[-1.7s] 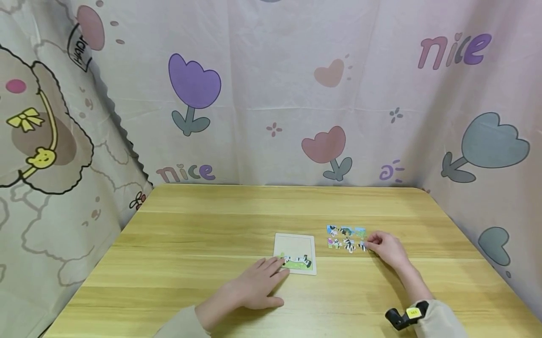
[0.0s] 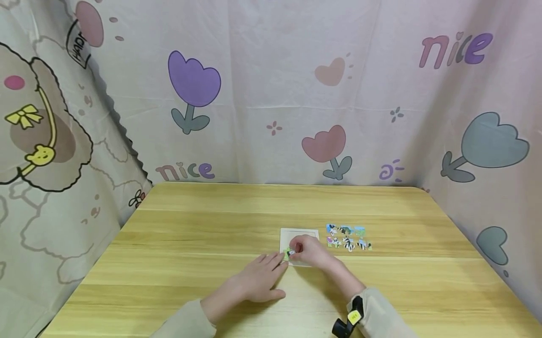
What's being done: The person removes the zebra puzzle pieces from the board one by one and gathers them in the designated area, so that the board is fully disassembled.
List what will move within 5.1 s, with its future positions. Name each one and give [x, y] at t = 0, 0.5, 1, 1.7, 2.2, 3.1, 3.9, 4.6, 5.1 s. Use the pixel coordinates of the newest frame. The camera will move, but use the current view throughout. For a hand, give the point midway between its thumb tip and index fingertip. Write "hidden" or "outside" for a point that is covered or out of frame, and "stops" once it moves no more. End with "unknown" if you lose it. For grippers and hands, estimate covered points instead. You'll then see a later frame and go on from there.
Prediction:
green grass corner puzzle piece: [288, 254] [288, 254] [289, 253] [291, 252] [316, 247] [335, 259] stops
right hand: [285, 257] [284, 258] [284, 255] [288, 250] [313, 247] [331, 257] [325, 250] [299, 259] [299, 259]

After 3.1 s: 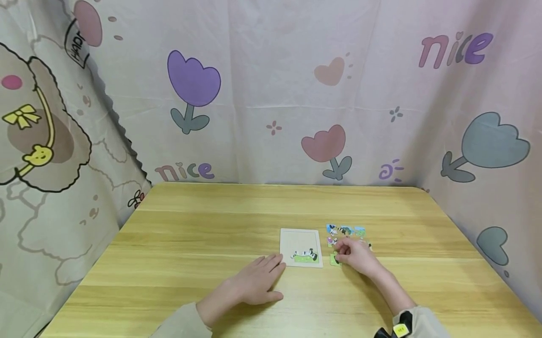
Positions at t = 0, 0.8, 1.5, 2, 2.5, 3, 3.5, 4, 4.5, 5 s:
zebra legs edge puzzle piece: [301, 256] [301, 256] [299, 256] [299, 255] [300, 255] [315, 248] [339, 249] [355, 260] stops
right hand: [332, 257] [325, 250] [299, 259] [299, 260] [299, 258] [314, 252] [341, 251] [353, 261] stops

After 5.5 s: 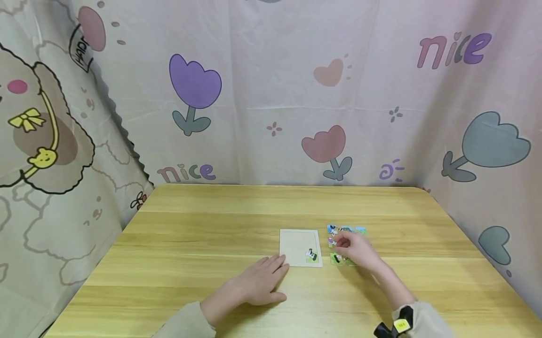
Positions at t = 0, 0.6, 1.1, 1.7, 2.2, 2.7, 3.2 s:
zebra hind leg corner puzzle piece: [312, 255] [311, 255] [311, 255] [316, 255] [343, 251] [371, 260] hidden
right hand: [330, 249] [307, 255] [307, 259] [313, 254] [340, 251] [366, 258] unknown

